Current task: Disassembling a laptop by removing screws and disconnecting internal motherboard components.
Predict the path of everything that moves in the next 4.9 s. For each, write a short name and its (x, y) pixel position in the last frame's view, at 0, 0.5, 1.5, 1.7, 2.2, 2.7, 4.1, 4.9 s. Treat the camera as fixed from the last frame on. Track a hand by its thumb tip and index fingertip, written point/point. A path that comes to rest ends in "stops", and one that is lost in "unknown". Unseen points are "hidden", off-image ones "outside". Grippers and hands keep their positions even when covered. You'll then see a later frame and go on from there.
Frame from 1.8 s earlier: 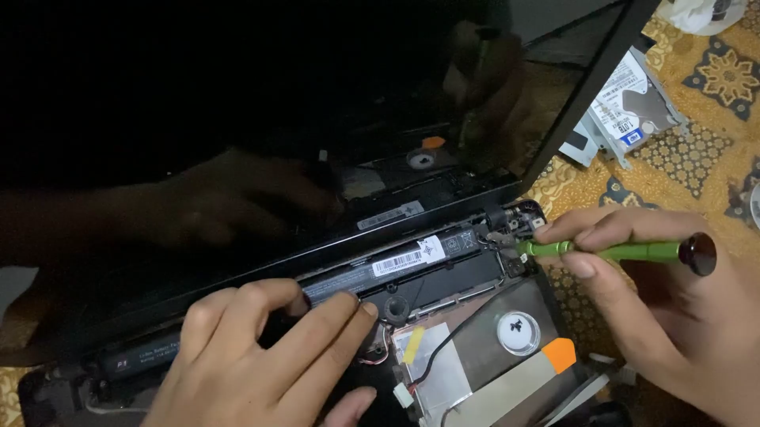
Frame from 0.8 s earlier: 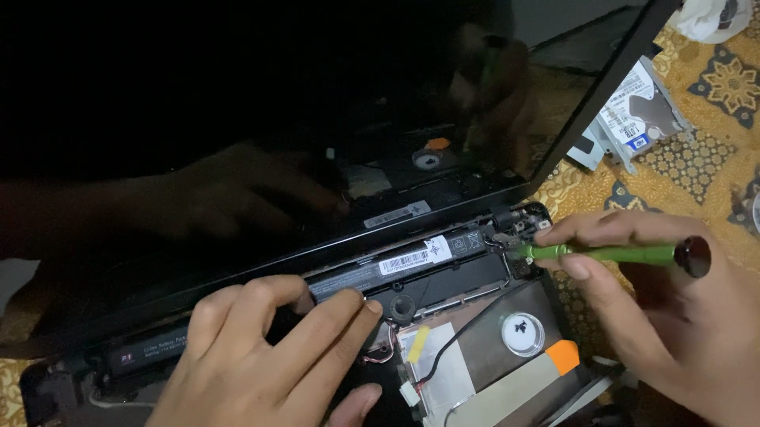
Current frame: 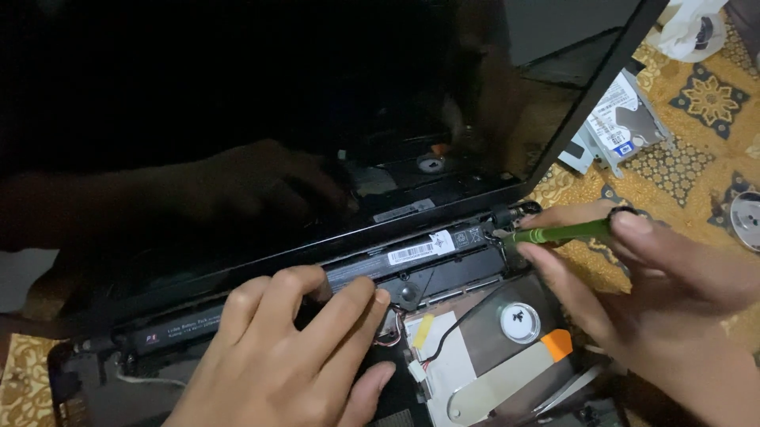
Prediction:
green screwdriver with black cap: (568, 232) (555, 222) (560, 256) (556, 251) (577, 209) (548, 256) (574, 239) (556, 260)
left hand: (387, 373)/(378, 302) (399, 393)/(393, 320) (369, 369)/(397, 314) (370, 367)/(395, 310) (375, 362)/(403, 307) (366, 369)/(399, 308) (401, 341)/(412, 296) (394, 337)/(412, 300)
right hand: (608, 228)/(547, 227) (539, 254)/(580, 184) (587, 238)/(504, 243) (574, 237)/(505, 249) (556, 238)/(628, 160) (571, 250)/(503, 244) (584, 246)/(530, 218) (562, 247)/(516, 235)

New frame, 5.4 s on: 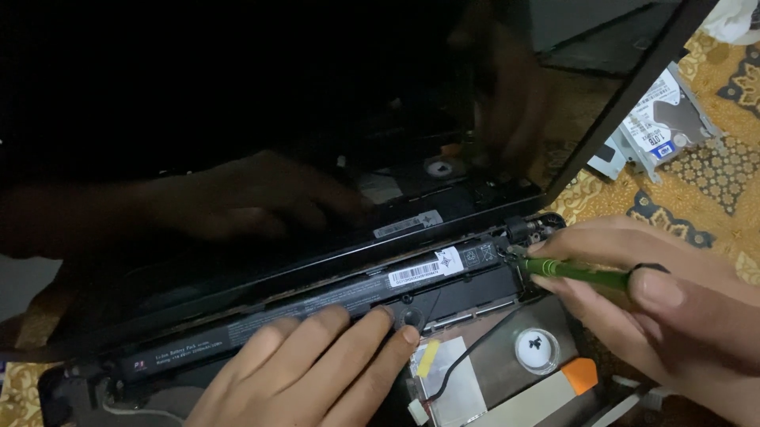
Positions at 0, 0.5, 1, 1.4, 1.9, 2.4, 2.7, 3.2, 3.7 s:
green screwdriver with black cap: (584, 273) (581, 261) (575, 256) (570, 259) (590, 247) (595, 258) (587, 261) (576, 259) (582, 265)
left hand: (398, 388)/(410, 331) (396, 388)/(408, 332) (382, 368)/(405, 331) (380, 371)/(400, 334) (410, 426)/(397, 327) (399, 386)/(404, 328) (388, 367)/(401, 326) (373, 361)/(400, 328) (383, 364)/(390, 342)
right hand: (499, 223)/(444, 217) (496, 214)/(432, 204) (550, 301)/(539, 224) (539, 298)/(560, 215) (569, 283)/(572, 209) (549, 295)/(645, 209) (551, 295)/(609, 214) (549, 291)/(562, 234) (549, 299)/(541, 230)

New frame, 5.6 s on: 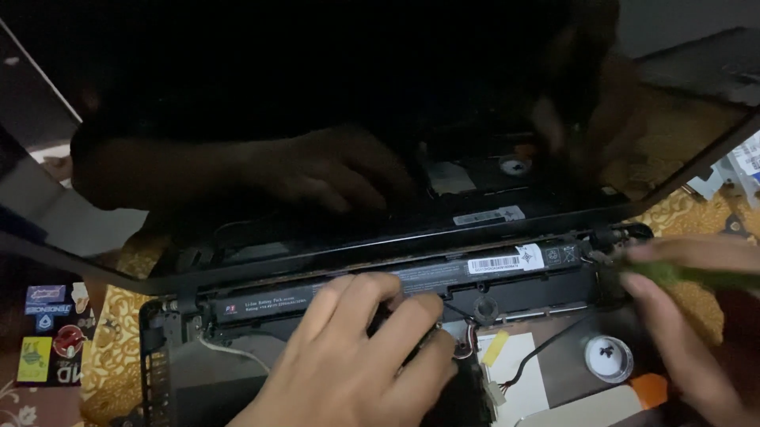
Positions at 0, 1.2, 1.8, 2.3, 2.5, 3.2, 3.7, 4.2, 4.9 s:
green screwdriver with black cap: (689, 276) (567, 303) (567, 317) (651, 315) (622, 333) (724, 273) (708, 270) (630, 319) (646, 332)
left hand: (456, 358)/(443, 345) (431, 355)/(422, 338) (399, 344)/(410, 326) (444, 398)/(471, 319) (448, 388)/(472, 311) (451, 392)/(470, 315) (444, 389)/(469, 314) (457, 366)/(472, 311) (459, 338)/(473, 312)
right hand: (629, 280)/(626, 260) (538, 343)/(515, 286) (509, 332)/(598, 351) (605, 383)/(557, 314) (591, 368)/(525, 320) (665, 325)/(618, 295) (670, 323)/(621, 290) (582, 323)/(665, 367) (590, 336)/(658, 350)

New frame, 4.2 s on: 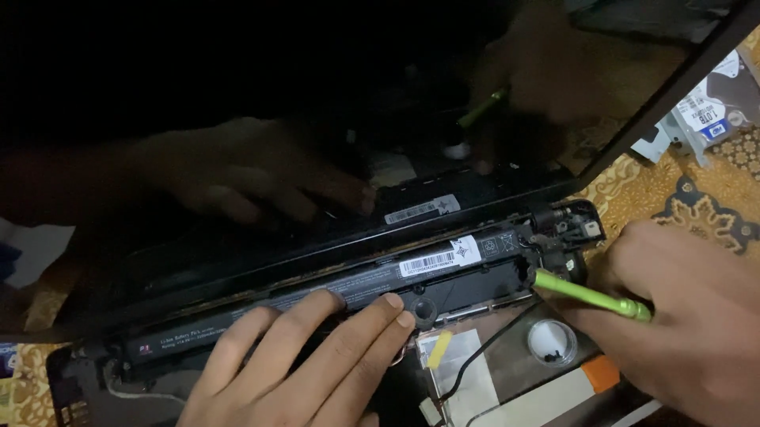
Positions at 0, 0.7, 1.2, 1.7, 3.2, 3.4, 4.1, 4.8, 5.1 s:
green screwdriver with black cap: (587, 294) (608, 303) (595, 283) (621, 274) (516, 297) (514, 294) (519, 289) (509, 296) (494, 301)
left hand: (389, 381)/(406, 316) (392, 348)/(405, 317) (393, 343)/(399, 319) (375, 386)/(359, 344) (327, 359)/(300, 385) (328, 368)/(307, 362) outside/(314, 336) (342, 358)/(342, 320) (345, 338)/(351, 320)
right hand: (540, 303)/(623, 341) (553, 313)/(621, 319) (544, 298)/(599, 306) (570, 289)/(568, 285) (496, 320)/(452, 288) (495, 321)/(449, 281) (516, 323)/(454, 279) (510, 328)/(450, 286) (482, 335)/(447, 290)

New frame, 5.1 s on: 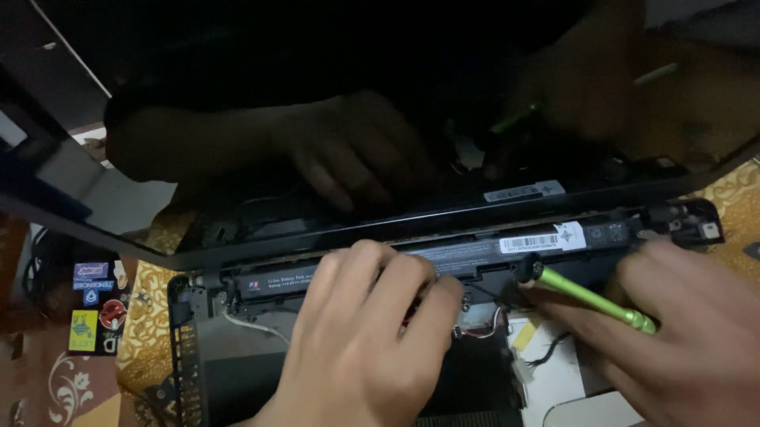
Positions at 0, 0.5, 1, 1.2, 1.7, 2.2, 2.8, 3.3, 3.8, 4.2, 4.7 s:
green screwdriver with black cap: (587, 297) (561, 292) (543, 305) (538, 300) (541, 301) (542, 301) (542, 302) (549, 294) outside outside outside
left hand: (451, 303)/(456, 287) (455, 306)/(460, 282) (451, 301)/(455, 287) (450, 304)/(453, 288) (436, 307)/(449, 293) (462, 302)/(462, 295) (457, 331)/(456, 315) (474, 338)/(456, 369) (435, 355)/(483, 304) (461, 328)/(478, 299) (455, 315)/(465, 292)
right hand: (568, 329)/(535, 279) (559, 327)/(509, 269) (502, 418)/(500, 298) (508, 346)/(497, 295) outside/(483, 284) outside/(486, 286) (495, 423)/(469, 268) (526, 407)/(483, 279) outside outside (750, 343)/(749, 312)

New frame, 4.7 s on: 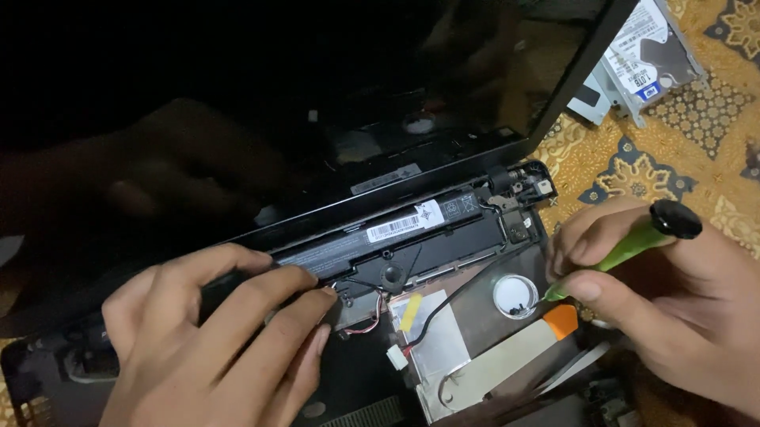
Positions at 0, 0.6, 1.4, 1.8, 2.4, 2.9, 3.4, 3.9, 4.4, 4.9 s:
green screwdriver with black cap: (617, 254) (654, 265) (403, 213) (400, 217) (401, 221) (397, 214) (402, 241) (359, 318) (319, 323) (315, 308)
left hand: (322, 317)/(332, 292) (356, 356)/(344, 317) (293, 322)/(285, 297) (297, 316)/(294, 294) (295, 316)/(303, 286) (298, 314)/(307, 279) (297, 315)/(308, 277) (269, 304)/(297, 279) (273, 302)/(300, 280) (278, 307)/(295, 282)
right hand: (580, 281)/(577, 254) (609, 275)/(619, 251) (374, 238)/(384, 203) (373, 238)/(382, 206) (371, 249)/(378, 208) (372, 242)/(393, 219) (369, 269)/(377, 233) (362, 297)/(339, 280) (327, 302)/(318, 284) (316, 277)/(311, 277)

